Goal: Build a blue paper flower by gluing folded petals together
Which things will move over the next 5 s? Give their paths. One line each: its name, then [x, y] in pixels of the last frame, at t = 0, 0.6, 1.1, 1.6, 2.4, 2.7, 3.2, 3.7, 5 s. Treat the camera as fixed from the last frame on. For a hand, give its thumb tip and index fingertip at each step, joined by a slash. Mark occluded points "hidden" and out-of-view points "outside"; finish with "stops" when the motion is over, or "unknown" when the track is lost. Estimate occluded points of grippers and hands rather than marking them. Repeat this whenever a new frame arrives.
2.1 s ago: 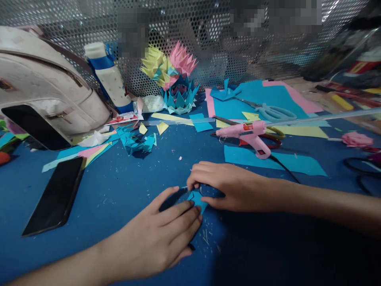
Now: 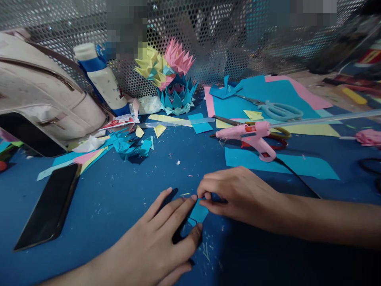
left hand: [194, 269]/[202, 229] [193, 266]/[201, 227] [193, 265]/[201, 228] [192, 265]/[200, 229] [192, 262]/[200, 229] [192, 263]/[201, 221] [192, 263]/[199, 218] [190, 261]/[200, 218] [188, 258]/[199, 219]
right hand: [204, 197]/[205, 200] [202, 201]/[211, 204] [205, 201]/[209, 204] [204, 197]/[213, 205] [208, 197]/[206, 203] [208, 200]/[202, 204] [208, 198]/[210, 206] [206, 209]/[214, 206] [205, 207]/[217, 208]

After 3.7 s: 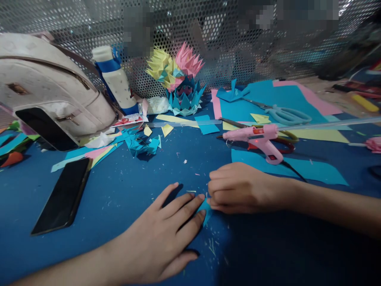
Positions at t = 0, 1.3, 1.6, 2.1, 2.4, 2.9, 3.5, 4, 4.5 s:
left hand: [198, 255]/[208, 215] [196, 251]/[207, 216] [197, 253]/[204, 217] [199, 255]/[207, 212] [199, 257]/[207, 214] [199, 256]/[207, 213] [199, 261]/[209, 211] [201, 258]/[209, 212] [206, 198]/[208, 198]
right hand: [214, 206]/[221, 205] [213, 204]/[224, 206] [206, 201]/[211, 197] [206, 193]/[212, 195] [205, 194]/[215, 198] [217, 201]/[211, 200] [215, 201]/[222, 202] [216, 203]/[220, 206] [217, 201]/[215, 203]

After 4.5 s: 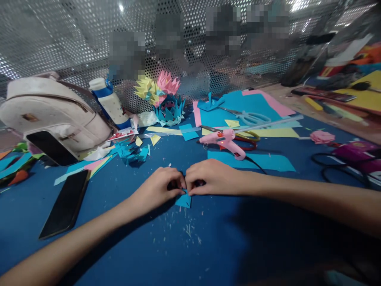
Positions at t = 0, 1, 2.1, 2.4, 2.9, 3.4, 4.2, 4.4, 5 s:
small blue folded paper petal: [184, 199] [180, 189] [180, 190] [180, 189] [181, 191] [181, 191] stops
left hand: [184, 191]/[185, 191] [171, 184]/[172, 190] [175, 192]/[180, 194] [174, 202]/[182, 194] [176, 189]/[176, 189] [176, 189]/[176, 194] [176, 188]/[174, 188] [174, 187]/[175, 184] [174, 190]/[178, 187]
right hand: [191, 192]/[191, 194] [186, 187]/[187, 185] [188, 189]/[190, 190] [192, 193]/[198, 194] [183, 193]/[186, 186] [184, 189]/[186, 191] stops

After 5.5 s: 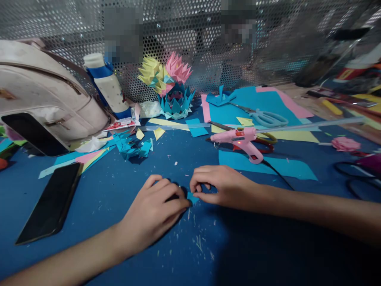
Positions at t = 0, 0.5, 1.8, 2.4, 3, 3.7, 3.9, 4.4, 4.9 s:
left hand: [185, 203]/[194, 205] [185, 211]/[195, 203] [183, 219]/[193, 207] [185, 218]/[194, 210] [187, 227]/[190, 218] [187, 214]/[193, 207] [188, 215]/[193, 207] [188, 221]/[194, 211] [183, 213]/[193, 207]
right hand: [200, 192]/[195, 194] [195, 193]/[193, 196] [201, 192]/[195, 192] [202, 192]/[196, 194] [202, 203]/[196, 200] [201, 191]/[208, 197] [202, 191]/[201, 196] [204, 197]/[199, 197] [197, 203]/[199, 196]

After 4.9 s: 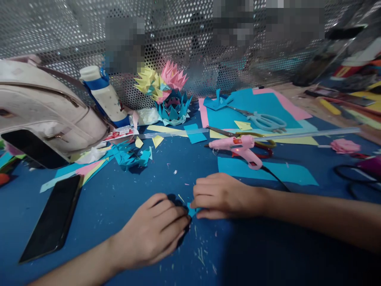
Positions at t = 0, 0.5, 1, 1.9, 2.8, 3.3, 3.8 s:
small blue folded paper petal: [192, 210] [186, 219] [174, 198] [178, 207] [175, 201] [177, 204] [174, 198]
left hand: [183, 227]/[192, 219] [184, 208]/[187, 204] [177, 199]/[180, 193] [185, 210]/[173, 209] [174, 197]/[164, 199] [175, 200]/[169, 195] [170, 195]/[177, 185]
right hand: [197, 216]/[199, 207] [193, 215]/[191, 210] [187, 201]/[184, 200] [175, 211]/[184, 199] [173, 207]/[184, 205] [178, 207]/[189, 196] [175, 201]/[181, 192]

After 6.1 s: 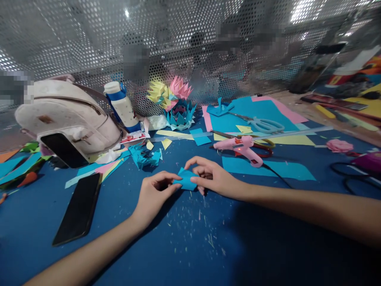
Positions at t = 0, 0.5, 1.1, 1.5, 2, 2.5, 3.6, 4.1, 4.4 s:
small blue folded paper petal: [186, 180] [187, 178] [187, 177] [185, 178] [184, 179] [186, 186] [187, 190] [190, 193] [190, 194]
left hand: [181, 184]/[181, 181] [181, 180]/[179, 176] [180, 178]/[180, 176] [179, 178]/[181, 179] [179, 180]/[176, 186] [185, 181]/[185, 183] [182, 183]/[184, 177] [187, 194]/[189, 190] [187, 195]/[187, 188]
right hand: [189, 180]/[186, 172] [192, 173]/[183, 162] [191, 179]/[185, 174] [190, 175]/[188, 178] [189, 178]/[197, 179] [188, 182]/[190, 183] [189, 188]/[185, 181] [190, 196]/[187, 186] [190, 198]/[188, 186]

